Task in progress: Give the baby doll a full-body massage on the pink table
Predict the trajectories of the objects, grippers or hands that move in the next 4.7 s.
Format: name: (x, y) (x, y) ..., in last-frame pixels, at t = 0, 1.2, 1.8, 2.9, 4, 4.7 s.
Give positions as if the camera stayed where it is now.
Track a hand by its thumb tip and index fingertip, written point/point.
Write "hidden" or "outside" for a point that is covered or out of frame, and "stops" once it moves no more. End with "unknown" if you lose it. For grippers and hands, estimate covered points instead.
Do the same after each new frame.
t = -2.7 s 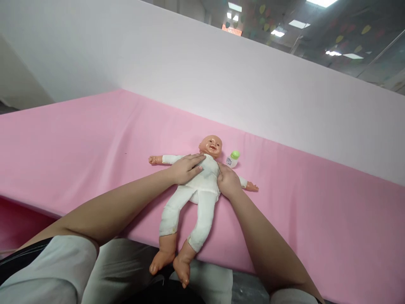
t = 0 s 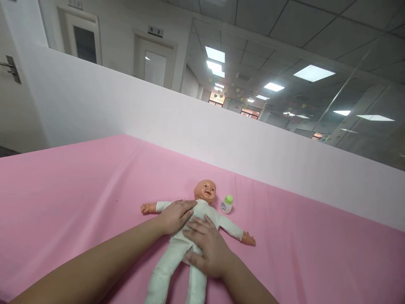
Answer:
left hand: (193, 211)/(198, 204) (203, 231)/(211, 221) (193, 208)/(197, 202) (170, 207)/(167, 195) (163, 192)/(163, 187) (164, 189)/(162, 190)
right hand: (183, 260)/(180, 232) (218, 219)/(211, 211) (185, 265)/(177, 245) (236, 231)/(240, 223) (253, 224)/(251, 219) (247, 219)/(248, 221)

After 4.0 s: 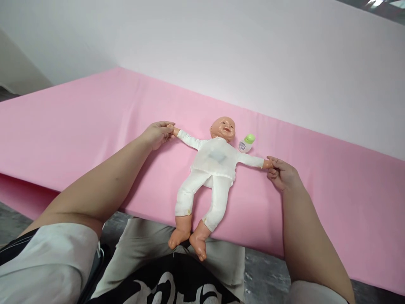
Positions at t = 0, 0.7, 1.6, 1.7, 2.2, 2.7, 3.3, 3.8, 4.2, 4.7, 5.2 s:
right hand: (271, 162)/(269, 157) (266, 157)/(265, 159) (265, 157)/(262, 160) (265, 158)/(263, 155) (261, 163)/(264, 160) (267, 157)/(264, 159) (257, 162)/(262, 164) (264, 158)/(262, 158) (261, 164)/(263, 161) (265, 155)/(265, 163) (262, 164)/(263, 159)

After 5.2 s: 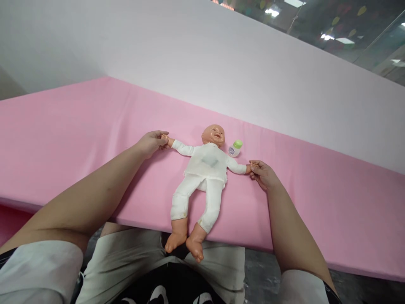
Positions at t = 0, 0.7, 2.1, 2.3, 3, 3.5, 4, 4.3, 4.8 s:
left hand: (170, 142)/(170, 135) (169, 138)/(170, 136) (178, 143)/(176, 142) (183, 145)/(177, 144) (200, 165)/(209, 156) (193, 145)/(191, 144) (184, 139)/(180, 143) (199, 158)/(203, 151) (199, 156)/(202, 147)
right hand: (250, 167)/(250, 163) (252, 162)/(249, 162) (256, 157)/(252, 157) (245, 161)/(247, 163) (221, 173)/(215, 165) (241, 155)/(248, 145) (245, 157)/(254, 150) (231, 168)/(229, 156) (227, 165)/(227, 151)

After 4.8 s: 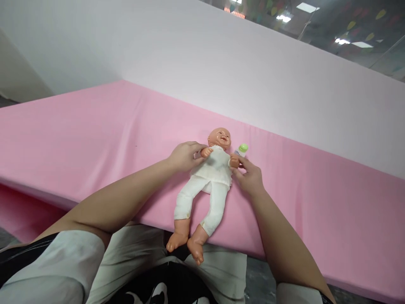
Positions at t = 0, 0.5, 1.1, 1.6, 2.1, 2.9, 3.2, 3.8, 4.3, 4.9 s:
left hand: (204, 158)/(207, 150) (188, 144)/(185, 145) (203, 166)/(208, 159) (190, 143)/(186, 140) unknown
right hand: (232, 168)/(232, 155) (249, 160)/(251, 157) (227, 178)/(220, 171) (252, 158)/(256, 153) (248, 160)/(255, 152) (246, 160)/(255, 149) (249, 163)/(258, 157) (228, 175)/(221, 169) (251, 158)/(260, 152) (244, 163)/(250, 153)

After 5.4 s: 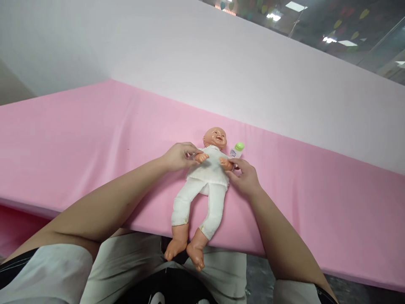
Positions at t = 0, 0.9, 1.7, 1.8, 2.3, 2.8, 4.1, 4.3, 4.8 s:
left hand: (199, 164)/(203, 155) (195, 153)/(195, 149) (182, 141)/(177, 132) (176, 140)/(172, 132) (185, 155)/(188, 152) (199, 205)/(219, 200) (203, 199)/(217, 201) (203, 186)/(212, 183) (200, 166)/(203, 167)
right hand: (227, 171)/(226, 161) (243, 161)/(251, 150) (247, 157)/(256, 150) (249, 157)/(258, 152) (246, 162)/(257, 156) (249, 156)/(262, 153) (249, 160)/(260, 156) (248, 158)/(259, 153) (225, 163)/(221, 157)

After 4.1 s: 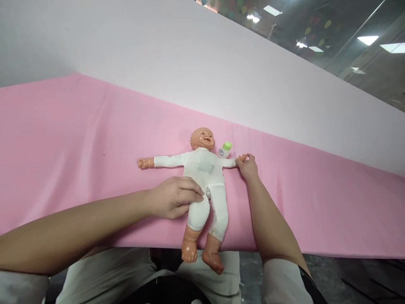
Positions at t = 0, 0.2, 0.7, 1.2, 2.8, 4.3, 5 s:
left hand: (193, 204)/(208, 204) (192, 190)/(202, 186) (188, 169)/(192, 169) (193, 202)/(195, 204) (190, 214)/(178, 213) (192, 195)/(181, 198) (188, 172)/(181, 174)
right hand: (237, 159)/(247, 154) (236, 157)/(246, 151) (214, 163)/(210, 157) (239, 155)/(248, 151) (238, 161)/(243, 159) (235, 160)/(244, 154) (212, 166)/(213, 157)

